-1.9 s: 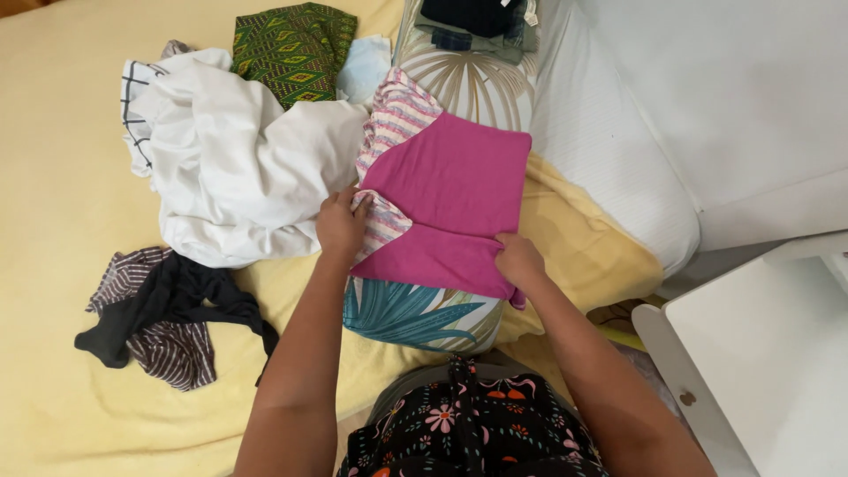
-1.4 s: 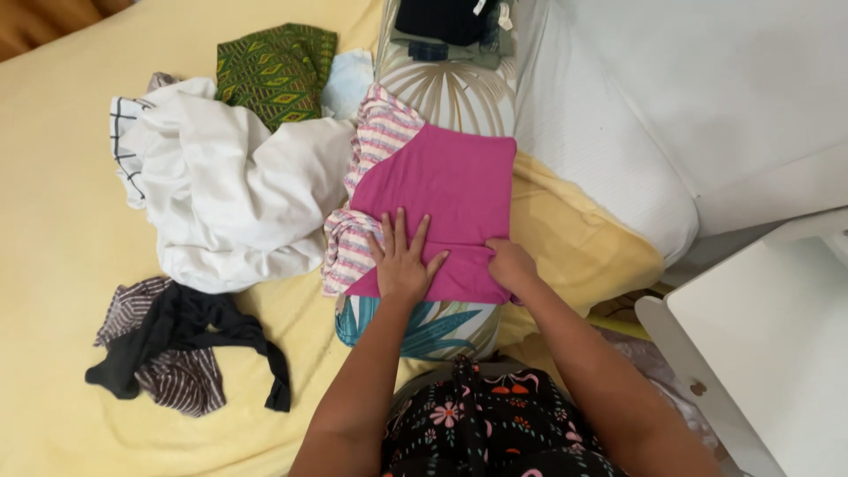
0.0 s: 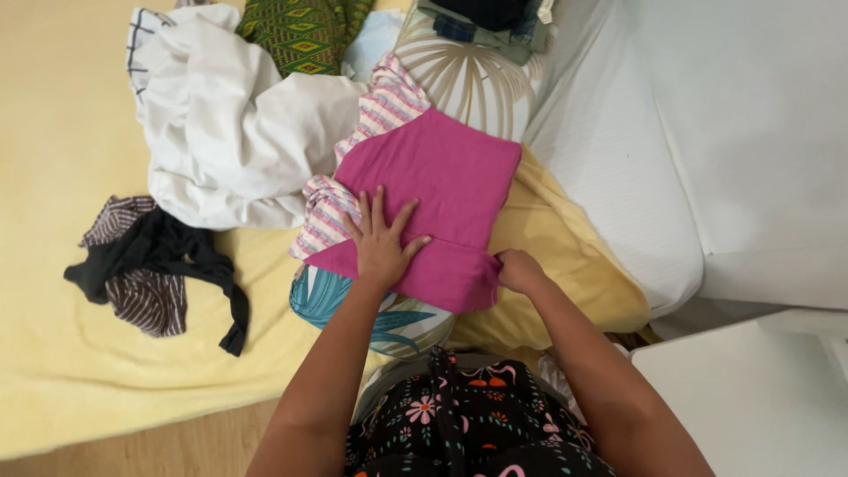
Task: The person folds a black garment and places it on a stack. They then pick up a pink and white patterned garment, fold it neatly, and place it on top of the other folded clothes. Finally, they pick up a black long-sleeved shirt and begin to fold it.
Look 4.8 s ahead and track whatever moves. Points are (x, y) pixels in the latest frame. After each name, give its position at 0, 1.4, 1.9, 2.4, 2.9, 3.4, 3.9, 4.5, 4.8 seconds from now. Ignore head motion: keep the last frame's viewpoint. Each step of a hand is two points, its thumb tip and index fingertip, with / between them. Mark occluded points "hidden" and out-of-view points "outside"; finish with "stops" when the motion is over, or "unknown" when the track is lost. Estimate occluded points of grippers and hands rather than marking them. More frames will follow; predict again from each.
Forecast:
left hand: (431, 238)/(409, 196) (437, 234)/(430, 225) (451, 245)/(450, 213) (459, 257)/(452, 248) (448, 243)/(441, 228) (390, 238)/(367, 213) (394, 237)/(374, 209) (351, 221)/(351, 188) (353, 212)/(348, 193)
right hand: (496, 276)/(494, 268) (487, 260)/(490, 246) (458, 246)/(453, 213) (470, 263)/(477, 259) (460, 270)/(457, 230) (420, 272)/(406, 239) (420, 269)/(410, 230) (389, 236)/(395, 229) (392, 229)/(398, 221)

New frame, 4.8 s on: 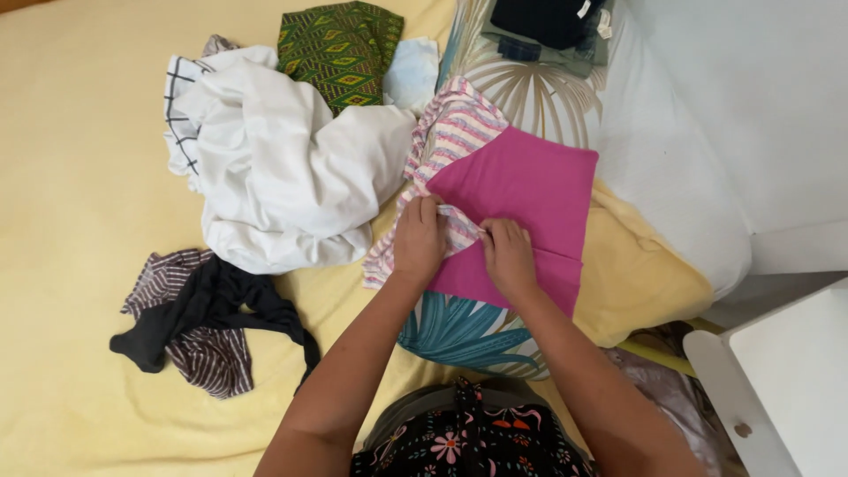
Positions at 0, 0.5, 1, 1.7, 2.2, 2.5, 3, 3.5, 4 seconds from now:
pink shirt with striped sleeves: (485, 207) (485, 200) (483, 207) (496, 209) (502, 218) (507, 216) (502, 199) (498, 198) (516, 205)
left hand: (443, 221)/(438, 202) (439, 234)/(411, 209) (438, 237)/(411, 213) (502, 288)/(499, 246) (509, 295)/(495, 246) (476, 266)/(471, 238) (449, 237)/(437, 216) (448, 238)/(429, 215) (436, 220)/(388, 210)
right hand: (481, 236)/(485, 227) (475, 246)/(478, 218) (475, 248)/(476, 219) (516, 285)/(530, 252) (552, 279)/(563, 246) (509, 263)/(503, 232) (442, 218)/(427, 202) (432, 203)/(428, 198) (484, 228)/(475, 207)

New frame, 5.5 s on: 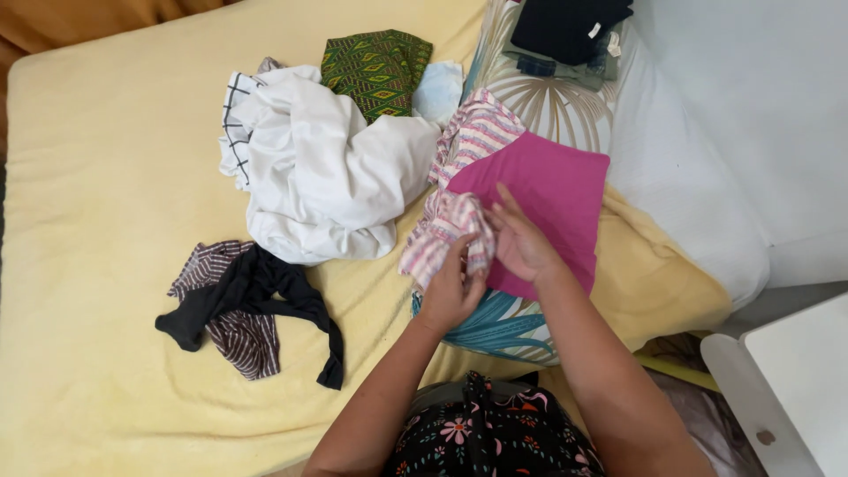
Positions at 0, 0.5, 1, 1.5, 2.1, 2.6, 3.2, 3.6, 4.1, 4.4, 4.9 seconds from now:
pink shirt with striped sleeves: (506, 212) (510, 219) (539, 221) (538, 215) (523, 214) (520, 207) (521, 196) (522, 199) (526, 203) stops
left hand: (480, 281)/(470, 236) (470, 246)/(464, 236) (473, 218)/(477, 220) (458, 228)/(455, 229) (459, 221)/(451, 216) (455, 220)/(446, 217) (464, 217)/(453, 212) (452, 206)/(438, 204) (458, 210)/(454, 205) (457, 205)/(445, 194) (447, 209)/(440, 212)
right hand: (498, 205)/(497, 182) (497, 291)/(496, 275) (577, 249)/(552, 248) (624, 244)/(604, 214) (585, 270)/(590, 272) (593, 251)/(592, 240) (489, 217)/(494, 216) (512, 185)/(513, 189) (517, 186)/(522, 186) (485, 263)/(492, 253) (494, 280)/(493, 271)

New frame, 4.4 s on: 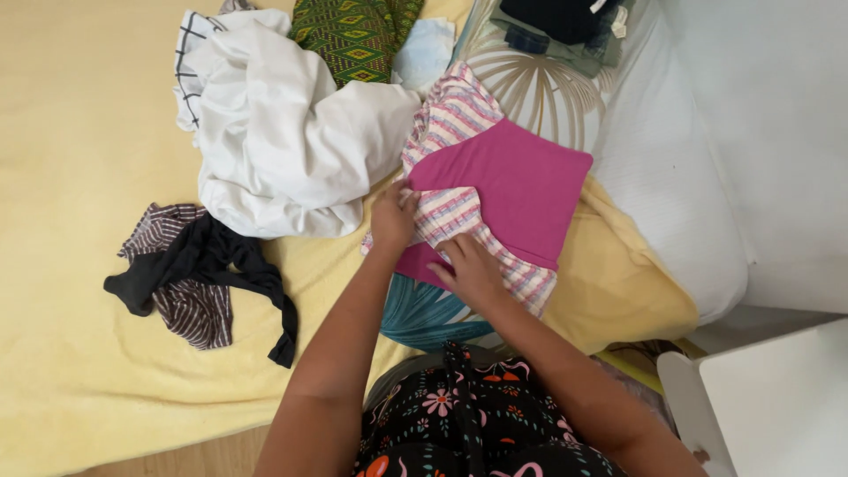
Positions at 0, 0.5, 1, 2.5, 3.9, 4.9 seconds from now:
pink shirt with striped sleeves: (482, 196) (485, 202) (481, 203) (480, 199) (481, 240) (482, 237)
left hand: (414, 192)/(402, 179) (403, 195)/(397, 198) (448, 210)/(450, 194) (490, 128)/(513, 94) (444, 212)/(455, 201) (506, 247)/(504, 207)
right hand: (434, 261)/(443, 251) (443, 279)/(442, 270) (470, 269)/(471, 242) (546, 164)/(552, 133) (548, 262)/(547, 239) (564, 276)/(568, 256)

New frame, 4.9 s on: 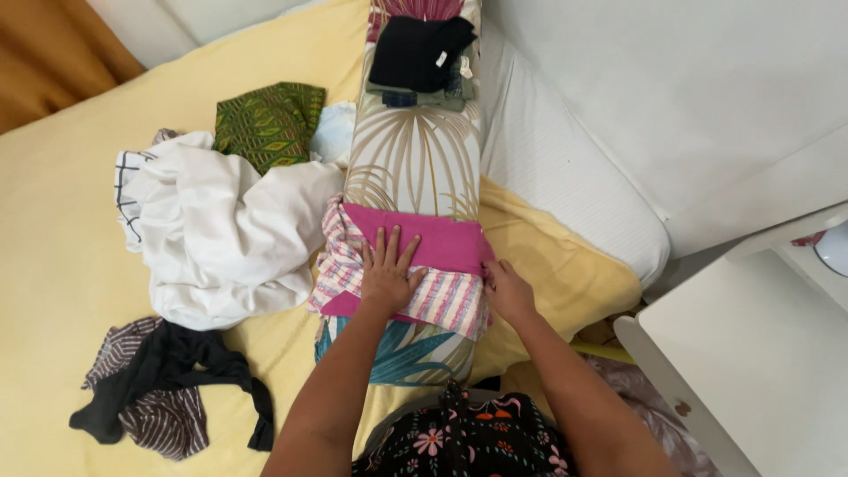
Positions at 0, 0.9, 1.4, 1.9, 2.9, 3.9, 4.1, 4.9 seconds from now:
pink shirt with striped sleeves: (405, 265) (398, 268) (394, 260) (397, 264) (393, 262) (379, 263) (379, 261) (406, 270)
left hand: (427, 268)/(416, 234) (411, 266)/(407, 256) (409, 266)/(405, 258) (415, 259)/(412, 229) (414, 251)/(399, 220) (366, 262)/(330, 237) (362, 265)/(320, 237) (335, 247)/(329, 235)
right hand: (488, 280)/(487, 261) (449, 272)/(455, 259) (445, 271)/(450, 261) (417, 259)/(424, 228) (424, 259)/(427, 227) (326, 243)/(328, 226) (331, 235)/(341, 213) (373, 277)/(367, 274)

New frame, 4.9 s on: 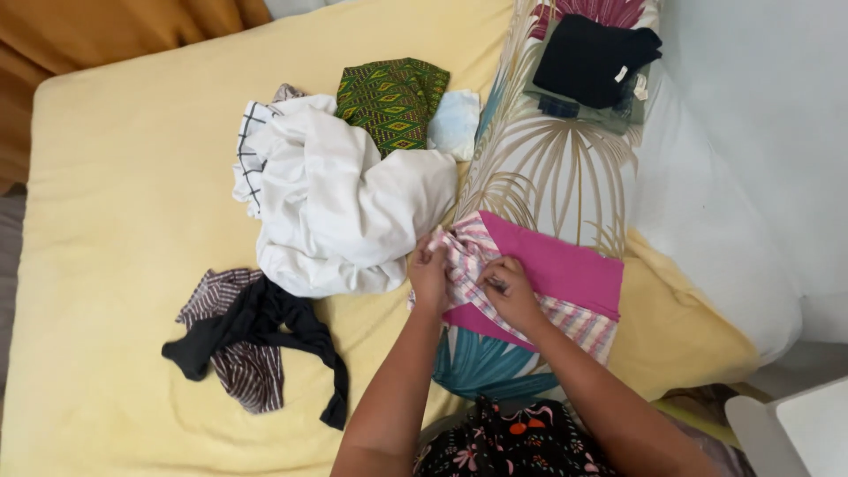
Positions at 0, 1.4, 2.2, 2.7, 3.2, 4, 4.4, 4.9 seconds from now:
pink shirt with striped sleeves: (519, 286) (510, 285) (511, 284) (516, 282) (528, 281) (510, 275) (506, 272) (510, 280)
left hand: (446, 246)/(437, 232) (490, 280)/(465, 248) (475, 254)/(476, 245) (484, 241)/(479, 240) (480, 232)/(475, 230) (511, 258)/(500, 222) stops
right hand: (486, 287)/(483, 284) (526, 266)/(526, 252) (615, 279)/(601, 271) (570, 297)/(576, 279) (625, 273)/(616, 275) (529, 288)/(534, 255) (532, 288)/(534, 253) (550, 287)/(559, 254)

